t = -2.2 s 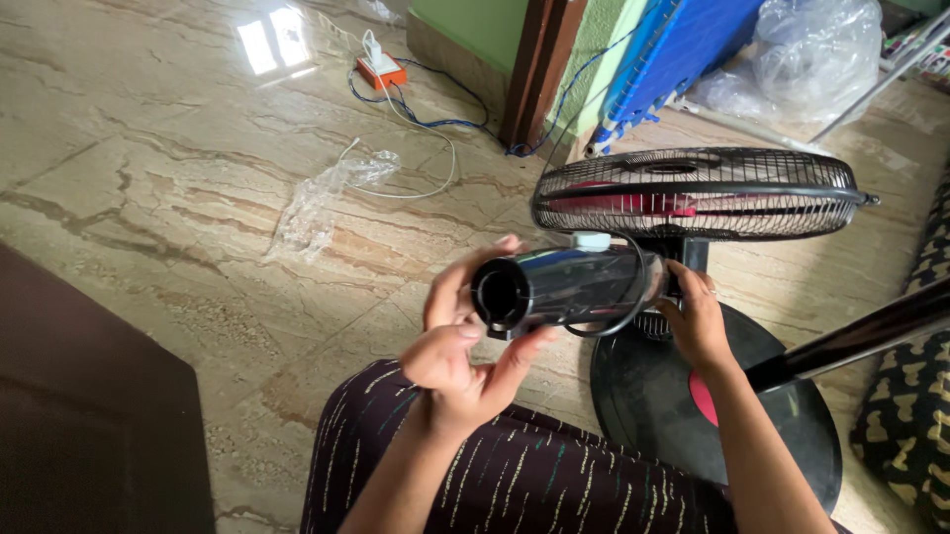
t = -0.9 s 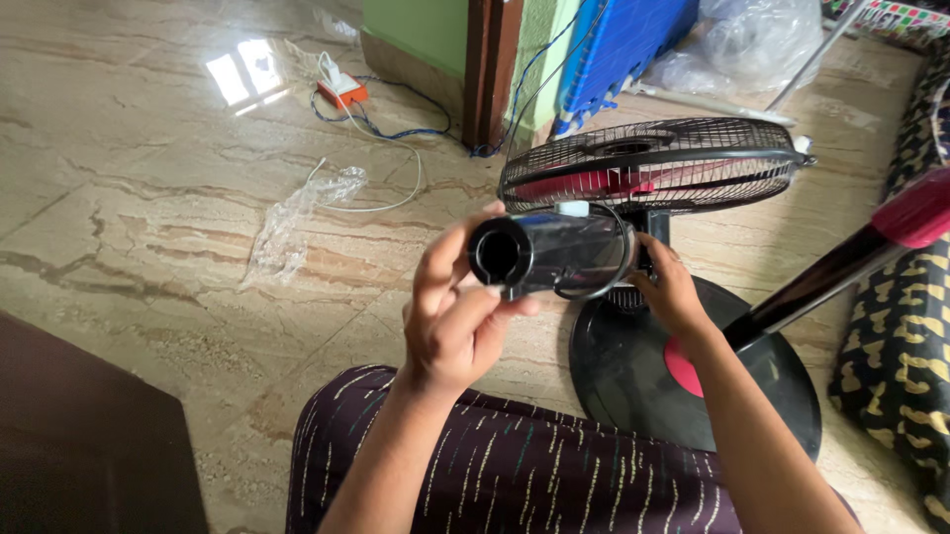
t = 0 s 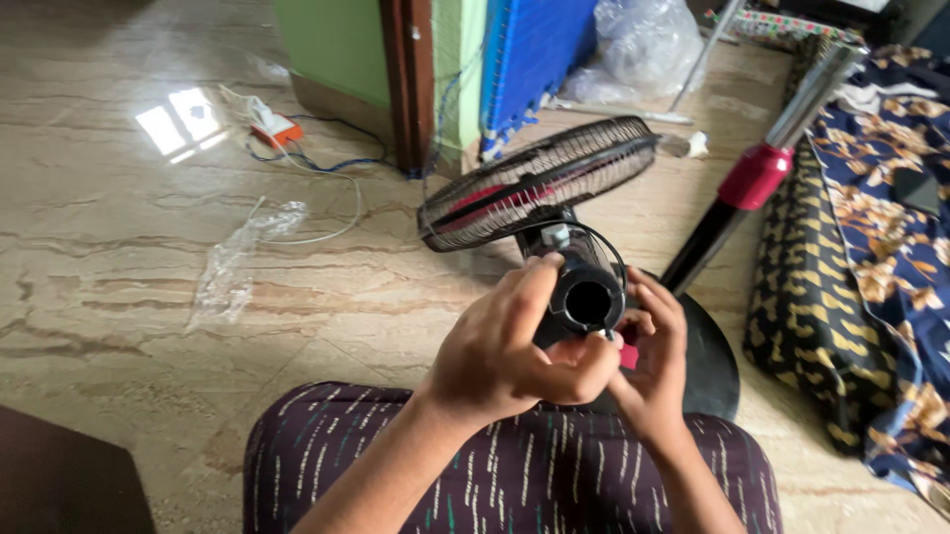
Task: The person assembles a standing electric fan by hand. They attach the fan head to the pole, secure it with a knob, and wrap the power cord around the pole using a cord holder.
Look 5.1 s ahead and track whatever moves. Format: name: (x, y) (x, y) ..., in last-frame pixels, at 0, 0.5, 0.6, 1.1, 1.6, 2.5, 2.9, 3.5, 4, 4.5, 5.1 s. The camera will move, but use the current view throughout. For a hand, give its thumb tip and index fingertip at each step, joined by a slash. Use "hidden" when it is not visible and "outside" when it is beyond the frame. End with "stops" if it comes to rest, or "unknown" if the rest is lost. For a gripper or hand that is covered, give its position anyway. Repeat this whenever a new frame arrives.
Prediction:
black fan head with red blades: (546, 215) (556, 224) (559, 226) (560, 226) (560, 234) (636, 216) (650, 249) (606, 237) (556, 222) (509, 232) (631, 265)
black screw knob: hidden hidden hidden hidden hidden hidden hidden hidden hidden (795, 528) (652, 406)
left hand: (604, 343)/(594, 342) (617, 361)/(608, 356) (618, 369)/(590, 351) (606, 371)/(596, 353) (626, 410)/(569, 344) (579, 294)/(577, 246) (573, 308)/(523, 253) (491, 290)/(480, 290) (412, 299)/(426, 308) (370, 349)/(349, 328) (563, 333)/(551, 290)
right hand: (590, 348)/(644, 290) (575, 338)/(620, 273) (584, 344)/(623, 277) (592, 352)/(618, 277) (583, 355)/(619, 294) (634, 355)/(644, 331) (751, 453)/(752, 434) outside/(708, 532) outside/(678, 514) outside/(796, 524) (660, 430)/(667, 384)

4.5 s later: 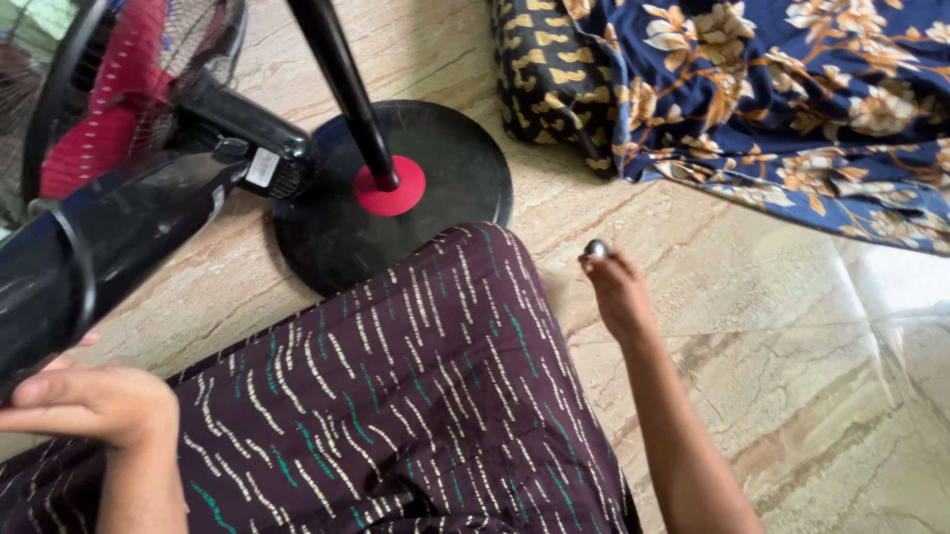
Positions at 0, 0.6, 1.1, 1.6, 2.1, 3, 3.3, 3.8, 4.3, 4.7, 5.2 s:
black fan head with red blades: (126, 141) outside outside outside outside outside outside outside outside outside outside
black screw knob: (595, 251) (208, 277) (92, 288) (154, 331) hidden hidden hidden hidden hidden hidden (62, 363)
left hand: (29, 382)/outside (11, 267)/outside (8, 273)/outside (48, 314)/outside (51, 369)/outside (41, 357)/outside (50, 360)/outside (48, 367)/outside (74, 374)/outside (73, 367)/outside outside
right hand: (596, 257)/(596, 247) (233, 297)/(207, 242) (110, 318)/(93, 246) (158, 366)/(160, 299) (243, 367)/(246, 305) (259, 319)/(227, 328) (255, 302)/(208, 335) (247, 342)/(245, 289) (285, 301)/(250, 316) (230, 358)/(215, 349) (84, 337)/(97, 342)

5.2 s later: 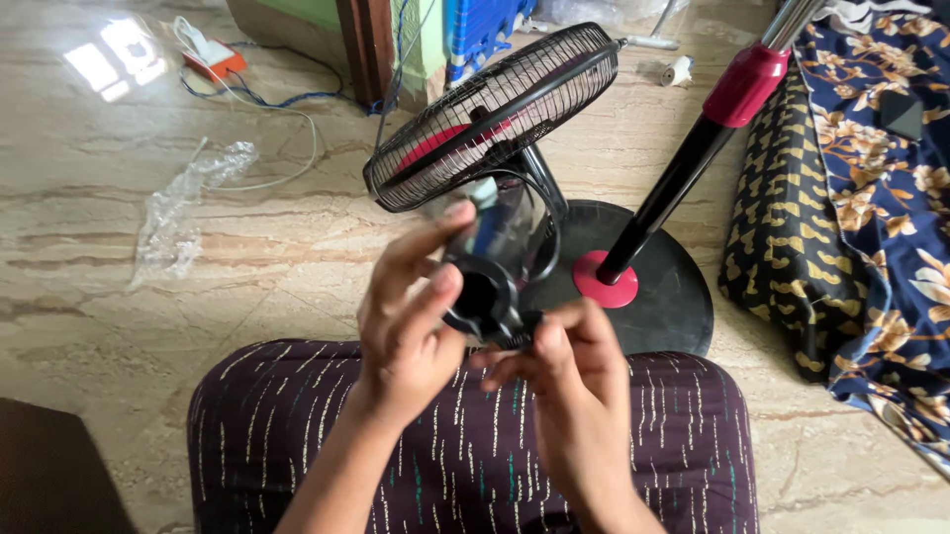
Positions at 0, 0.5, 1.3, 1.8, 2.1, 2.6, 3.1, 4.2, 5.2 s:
black fan head with red blades: (499, 156) (544, 156) (554, 156) (551, 158) (547, 156) (544, 157) (540, 161) (541, 176) (551, 183)
black screw knob: (514, 332) (530, 319) (523, 316) (523, 314) (525, 317) (530, 321) (523, 324) (481, 340) (500, 345)
left hand: (481, 281)/(459, 264) (475, 275)/(477, 253) (486, 271)/(475, 252) (486, 273)/(475, 253) (477, 279)/(465, 256) (479, 286)/(468, 265) (479, 287)/(469, 272) (446, 341)/(424, 348) (458, 340)/(448, 331)
right hand: (554, 327)/(534, 329) (556, 346)/(585, 297) (526, 343)/(560, 310) (523, 332)/(558, 303) (555, 340)/(572, 299) (518, 349)/(569, 322) (508, 350)/(564, 324) (488, 362)/(515, 333) (484, 372)/(530, 335)

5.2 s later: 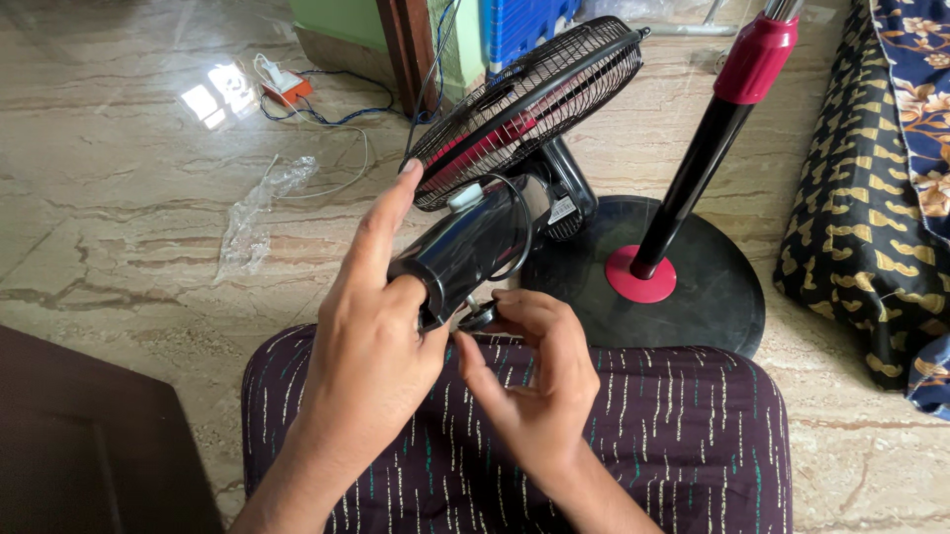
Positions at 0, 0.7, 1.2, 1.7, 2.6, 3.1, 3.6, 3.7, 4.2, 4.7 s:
black fan head with red blades: (518, 160) (520, 163) (514, 164) (515, 157) (522, 151) (516, 150) (502, 155) (498, 158) (497, 162) (485, 163)
black screw knob: (478, 314) (477, 316) (475, 316) (477, 311) (482, 296) (482, 297) (462, 313) (446, 323) (445, 336) (436, 340)
left hand: (436, 308)/(424, 297) (442, 303)/(431, 294) (435, 304)/(412, 319) (440, 294)/(424, 298) (444, 293)/(429, 291) (441, 292)/(429, 284) (413, 322)/(405, 308) (404, 331)/(388, 327) (391, 330)/(377, 336) (389, 349)/(374, 353)
right hand: (464, 340)/(505, 305) (496, 317)/(491, 302) (484, 331)/(506, 298) (463, 326)/(507, 290) (501, 297)/(496, 294) (498, 308)/(509, 274) (526, 282)/(507, 287) (531, 277)/(511, 287) (535, 224)/(485, 245) (527, 255)/(502, 286)

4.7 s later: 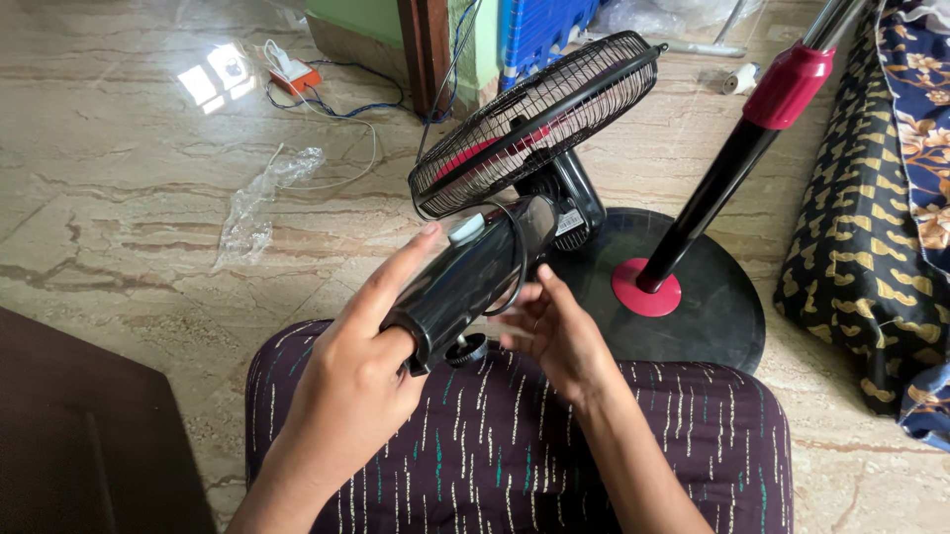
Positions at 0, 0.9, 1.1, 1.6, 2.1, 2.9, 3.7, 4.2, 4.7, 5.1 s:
black screw knob: (466, 350) (470, 344) (474, 343) (472, 346) (475, 342) (486, 335) (470, 348) (473, 372) (460, 417) hidden
left hand: (418, 356)/(404, 360) (427, 343)/(416, 347) (431, 345)/(424, 344) (432, 343)/(416, 349) (436, 337)/(427, 337) (436, 335)/(429, 340) (404, 276)/(397, 252) (478, 237)/(509, 259) (494, 225)/(517, 232) (497, 216)/(522, 235)
right hand: (548, 267)/(520, 295) (473, 356)/(475, 330) (465, 366)/(497, 331) (458, 377)/(504, 339) (479, 354)/(501, 329) (499, 352)/(526, 321) (542, 297)/(505, 291) (547, 313)/(524, 294) (554, 294)/(529, 284) (581, 257)/(552, 270)

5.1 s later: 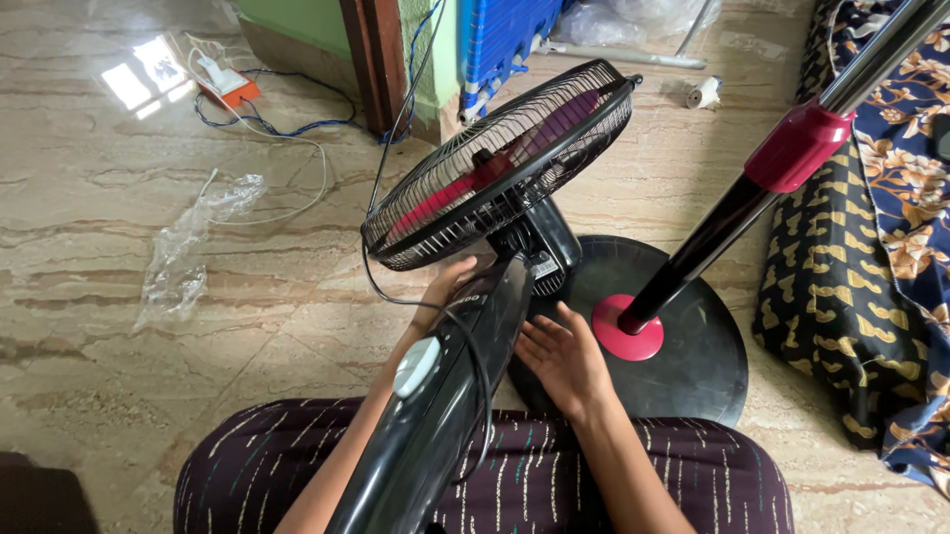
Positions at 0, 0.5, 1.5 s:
left hand: (470, 263)/(499, 282) (463, 292)/(483, 297) (484, 296)/(494, 284)
right hand: (566, 308)/(533, 317) (552, 250)/(492, 262) (559, 257)/(514, 255)

